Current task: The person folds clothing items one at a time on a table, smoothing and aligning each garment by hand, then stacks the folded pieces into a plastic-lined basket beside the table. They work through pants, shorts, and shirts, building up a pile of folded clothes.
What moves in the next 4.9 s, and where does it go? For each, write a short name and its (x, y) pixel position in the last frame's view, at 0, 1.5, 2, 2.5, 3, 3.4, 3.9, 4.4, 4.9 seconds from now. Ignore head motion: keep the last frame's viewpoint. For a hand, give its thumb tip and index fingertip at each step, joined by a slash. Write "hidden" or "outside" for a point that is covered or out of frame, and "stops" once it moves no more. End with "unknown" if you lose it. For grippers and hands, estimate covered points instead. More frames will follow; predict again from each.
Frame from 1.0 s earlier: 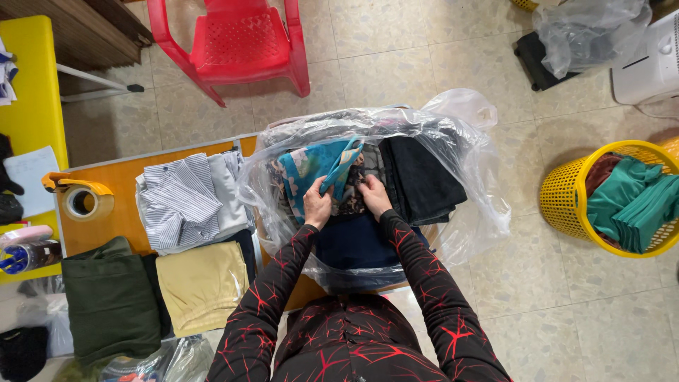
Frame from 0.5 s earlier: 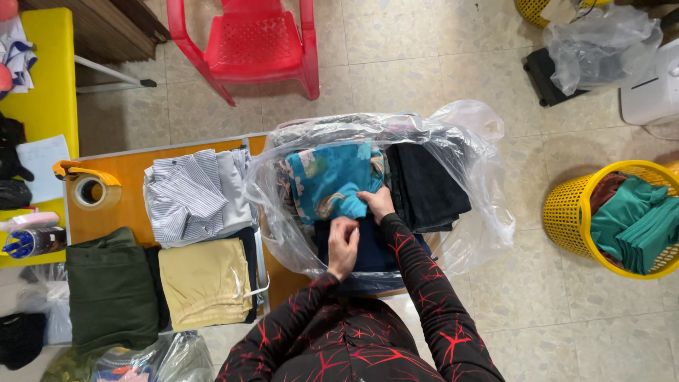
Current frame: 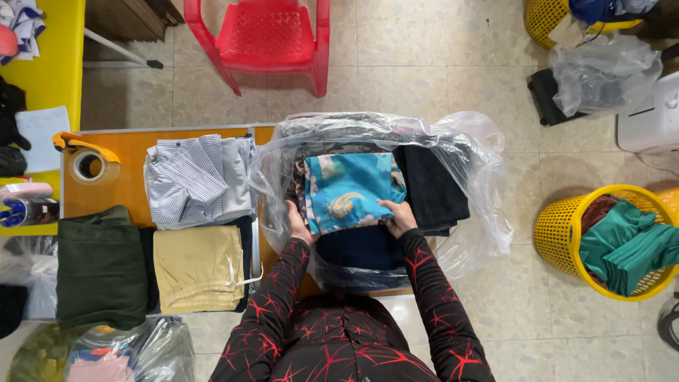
folded turquoise and patterned garments: (351, 192) (201, 267) (207, 263) (198, 270) stops
folded black pants: (433, 188) (433, 188) (433, 188) (433, 188) (433, 188) (433, 188) (429, 192) (435, 188) (400, 193)
left hand: (290, 189)/(322, 180) (177, 281)/(179, 276) (182, 271)/(173, 271) (175, 274)/(140, 268) (308, 236)/(301, 214) (372, 291)/(380, 260) (361, 289)/(378, 261) (386, 266)/(383, 244) (360, 191)/(365, 196)
right hand: (376, 197)/(376, 198) (231, 270)/(234, 261) (233, 288)/(249, 255) (244, 287)/(246, 249) (336, 250)/(345, 228) (429, 217)/(433, 216) (435, 207)/(425, 210) (441, 203)/(435, 205) (361, 230)/(355, 223)

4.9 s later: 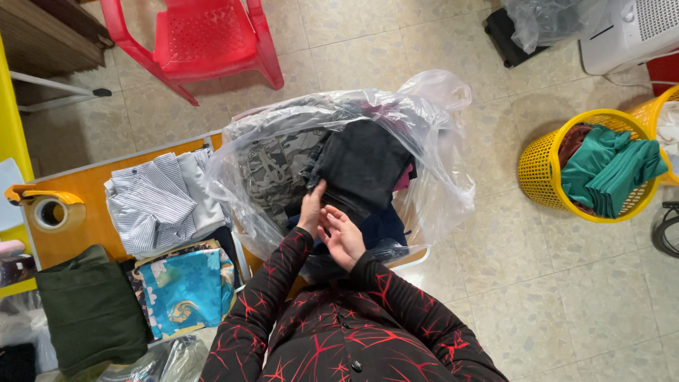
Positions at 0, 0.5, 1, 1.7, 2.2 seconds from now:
folded black pants: (361, 167) (352, 168) (344, 197) (333, 206) (309, 220)
left hand: (322, 174)/(331, 177) (324, 175)/(295, 170) (295, 202)/(299, 195) (307, 218)/(285, 198) (284, 253)/(281, 236)
right hand: (332, 212)/(326, 207) (387, 218)/(380, 211) (409, 183)/(386, 184) (384, 203)/(384, 188) (377, 212)/(374, 190)

